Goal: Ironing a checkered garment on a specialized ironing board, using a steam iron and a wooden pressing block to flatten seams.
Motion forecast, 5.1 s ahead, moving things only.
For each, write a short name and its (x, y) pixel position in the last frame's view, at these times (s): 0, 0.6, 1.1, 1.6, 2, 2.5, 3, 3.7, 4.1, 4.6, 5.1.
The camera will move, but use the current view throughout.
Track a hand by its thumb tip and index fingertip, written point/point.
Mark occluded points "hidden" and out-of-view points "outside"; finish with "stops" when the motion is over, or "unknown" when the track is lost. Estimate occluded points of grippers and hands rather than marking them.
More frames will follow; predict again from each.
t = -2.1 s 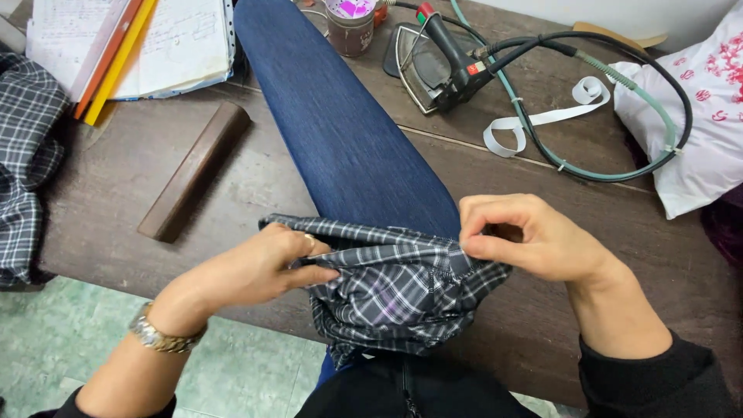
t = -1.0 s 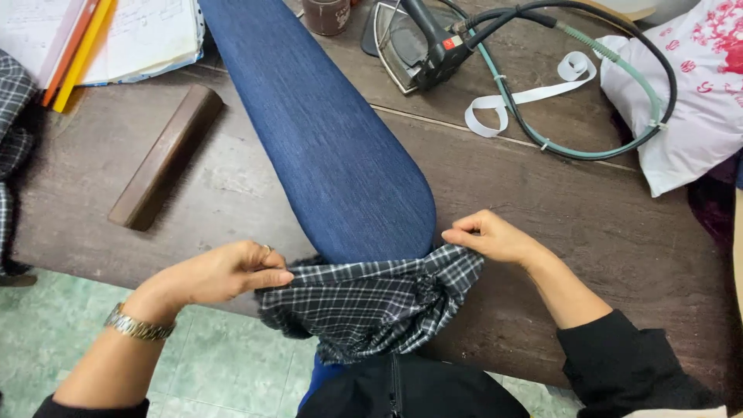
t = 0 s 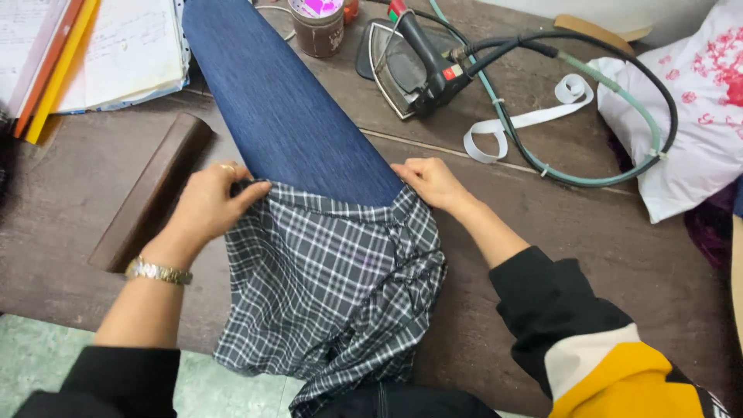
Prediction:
dark checkered garment: (331, 284) (340, 268) (333, 277) (318, 290) (312, 294) (332, 298) (332, 298) (332, 298) (332, 298) (332, 298) (334, 287)
steam iron with hose: (418, 66) (416, 65) (438, 92) (479, 270) (431, 253) (297, 216) (331, 221) (534, 217) (468, 119) (431, 102) (430, 103)
brown wooden pressing block: (151, 192) (151, 192) (151, 192) (151, 192) (151, 192) (159, 192) (151, 209) (361, 218) (216, 166) (131, 223) (131, 228)
left hand: (271, 189)/(252, 190) (258, 201)/(249, 204) (253, 197)/(246, 197) (248, 198)/(242, 201) (245, 201)/(236, 205) (175, 217)/(144, 189) (161, 239)/(127, 222) (327, 245)/(338, 201) (209, 210)/(184, 164) (141, 255)/(106, 245) (355, 360)/(332, 338)
right hand: (398, 168)/(406, 182) (399, 40)/(417, 39) (429, 38)/(445, 71) (477, 248)/(481, 251) (410, 247)/(446, 240) (226, 206)/(288, 187) (279, 208)/(345, 191) (506, 170)/(555, 200) (447, 85)/(464, 96) (418, 69)/(442, 70) (416, 243)/(408, 221)

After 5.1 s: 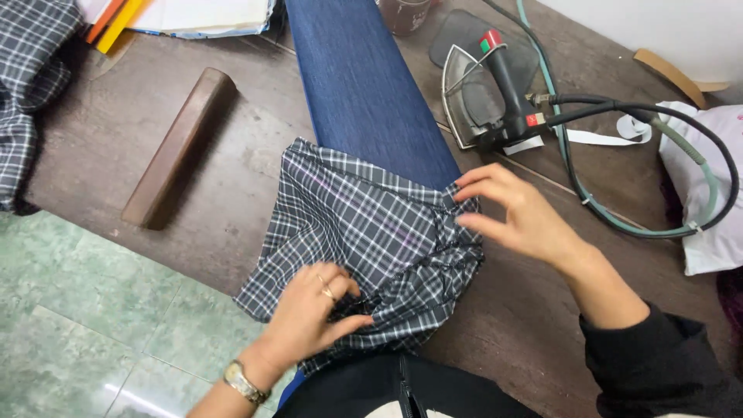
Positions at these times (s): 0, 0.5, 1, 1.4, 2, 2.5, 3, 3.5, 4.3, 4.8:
dark checkered garment: (366, 250) (358, 267) (367, 269) (360, 269) (385, 326) (417, 355) (409, 310) (386, 302) (377, 272) (383, 265)
left hand: (373, 321)/(355, 296) (328, 288)/(330, 298) (295, 162)/(297, 139) (319, 161)/(316, 168) (377, 284)/(358, 282) (344, 407)/outside (309, 260)/(297, 280) (294, 223)/(274, 250) (298, 158)/(286, 179) (303, 168)/(308, 172)
right hand: (459, 224)/(456, 201) (441, 249)/(449, 230) (420, 167)/(415, 164) (388, 176)/(373, 156) (517, 315)/(524, 323) (540, 291)/(547, 304) (512, 229)/(516, 242) (488, 276)/(491, 279) (484, 237)/(484, 245) (509, 77)/(519, 69)

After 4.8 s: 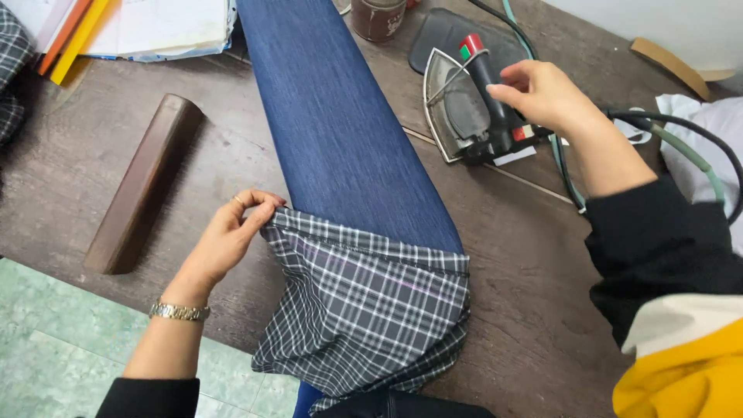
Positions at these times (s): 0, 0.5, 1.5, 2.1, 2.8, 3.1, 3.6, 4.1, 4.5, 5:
dark checkered garment: (366, 302) (363, 302) (349, 316) (361, 313) (361, 313) (361, 313) (361, 313) (361, 313) (360, 325) (422, 411)
steam iron with hose: (476, 107) (475, 109) (416, 262) (352, 246) (562, 285) (522, 173) (466, 99) stops
brown wooden pressing block: (143, 183) (143, 183) (143, 183) (151, 175) (197, 171) (380, 256) (144, 177) (137, 200) stops
left hand: (271, 204)/(279, 206) (269, 207)/(275, 217) (275, 193)/(271, 200) (153, 207)/(127, 173) (204, 212)/(173, 157) (356, 280)/(381, 230) (158, 211)/(119, 174) (207, 181)/(183, 147) (306, 250)/(301, 255) (391, 403)/(334, 383)
right hand: (493, 89)/(504, 77) (461, 66)/(475, 89) (379, 271)/(421, 267) (288, 237)/(368, 227) (552, 242)/(595, 283) (505, 131)/(528, 149) (453, 59)/(465, 76) (412, 192)/(403, 173) (369, 274)/(349, 231) outside

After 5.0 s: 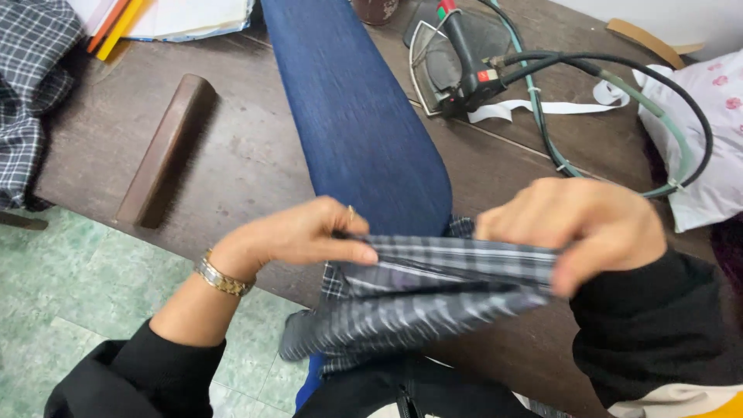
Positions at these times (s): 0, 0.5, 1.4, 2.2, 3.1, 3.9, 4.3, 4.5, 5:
dark checkered garment: (406, 290) (370, 289) (375, 283) (345, 236) (356, 216) (331, 221) stops
steam iron with hose: (455, 66) (455, 66) (455, 66) (455, 66) (449, 64) (464, 185) (355, 155) (308, 151) (378, 153)
left hand: (375, 261)/(328, 249) (241, 252)/(196, 280) (258, 249)/(260, 259) (266, 151)/(265, 163) (274, 163)/(279, 163) (271, 158)/(265, 171) (206, 138)/(195, 125) (189, 167)/(165, 138) (189, 170)/(151, 156)
right hand: (555, 294)/(540, 304) (515, 237)/(511, 246) (481, 239)/(504, 252) (449, 179)/(447, 187) (436, 24)/(446, 45) (461, 175)/(484, 179) (314, 145)/(364, 140) (228, 147)/(286, 125) (343, 138)/(406, 135)

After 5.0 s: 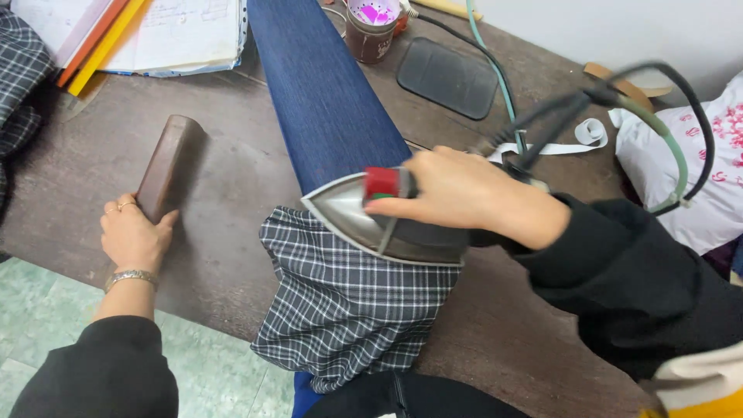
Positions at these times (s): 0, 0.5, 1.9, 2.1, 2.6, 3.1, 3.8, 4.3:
dark checkered garment: (348, 296) (348, 296) (348, 296) (348, 296) (358, 321) (453, 372) (360, 326) (353, 288)
steam iron with hose: (395, 218) (525, 247) (449, 116) stops
brown wooden pressing block: (153, 195) (257, 165) (170, 204) (175, 210) (175, 218) stops
left hand: (175, 214)/(133, 200) (259, 205)/(241, 143) (182, 227)/(151, 199) (188, 221)/(159, 194) (331, 250)/(327, 250) (366, 368)/(324, 344) (259, 252)/(223, 279) (301, 205)/(286, 225)
right hand: (363, 210)/(427, 207) (521, 203)/(565, 234) (401, 196)/(398, 190) (378, 216)/(372, 203) (361, 252)/(345, 218) (648, 377)/(629, 358) (499, 259)/(506, 275) (470, 202)/(462, 198)

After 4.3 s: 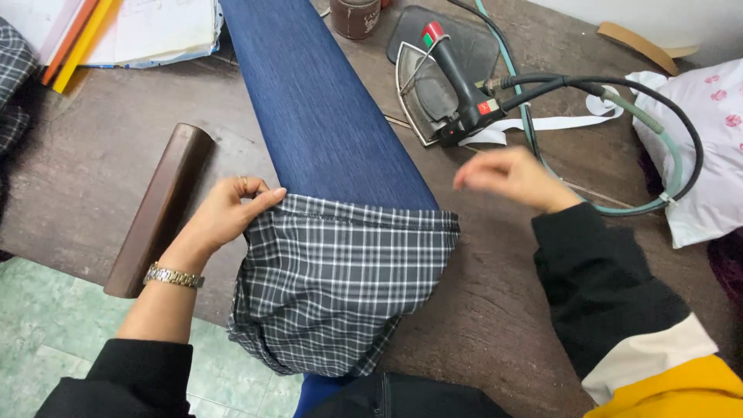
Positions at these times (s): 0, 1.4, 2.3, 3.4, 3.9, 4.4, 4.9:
dark checkered garment: (337, 279) (317, 283) (339, 295) stops
steam iron with hose: (446, 91) (477, 247) (311, 211) (525, 175) (443, 77) stops
brown wooden pressing block: (159, 209) (159, 209) (164, 208) (378, 213) (380, 216) (388, 179) (176, 176)
left hand: (283, 193)/(269, 215) (271, 184)/(247, 212) (179, 229)/(143, 205) (371, 242)/(392, 185) (382, 241)/(366, 202) (403, 230)/(401, 142) (205, 205)/(160, 163)
right hand: (463, 184)/(455, 179) (485, 248)/(502, 252) (237, 207)/(306, 173) (514, 134)/(536, 162) (437, 40)/(447, 55) (544, 85)/(535, 98) (462, 188)/(455, 179)

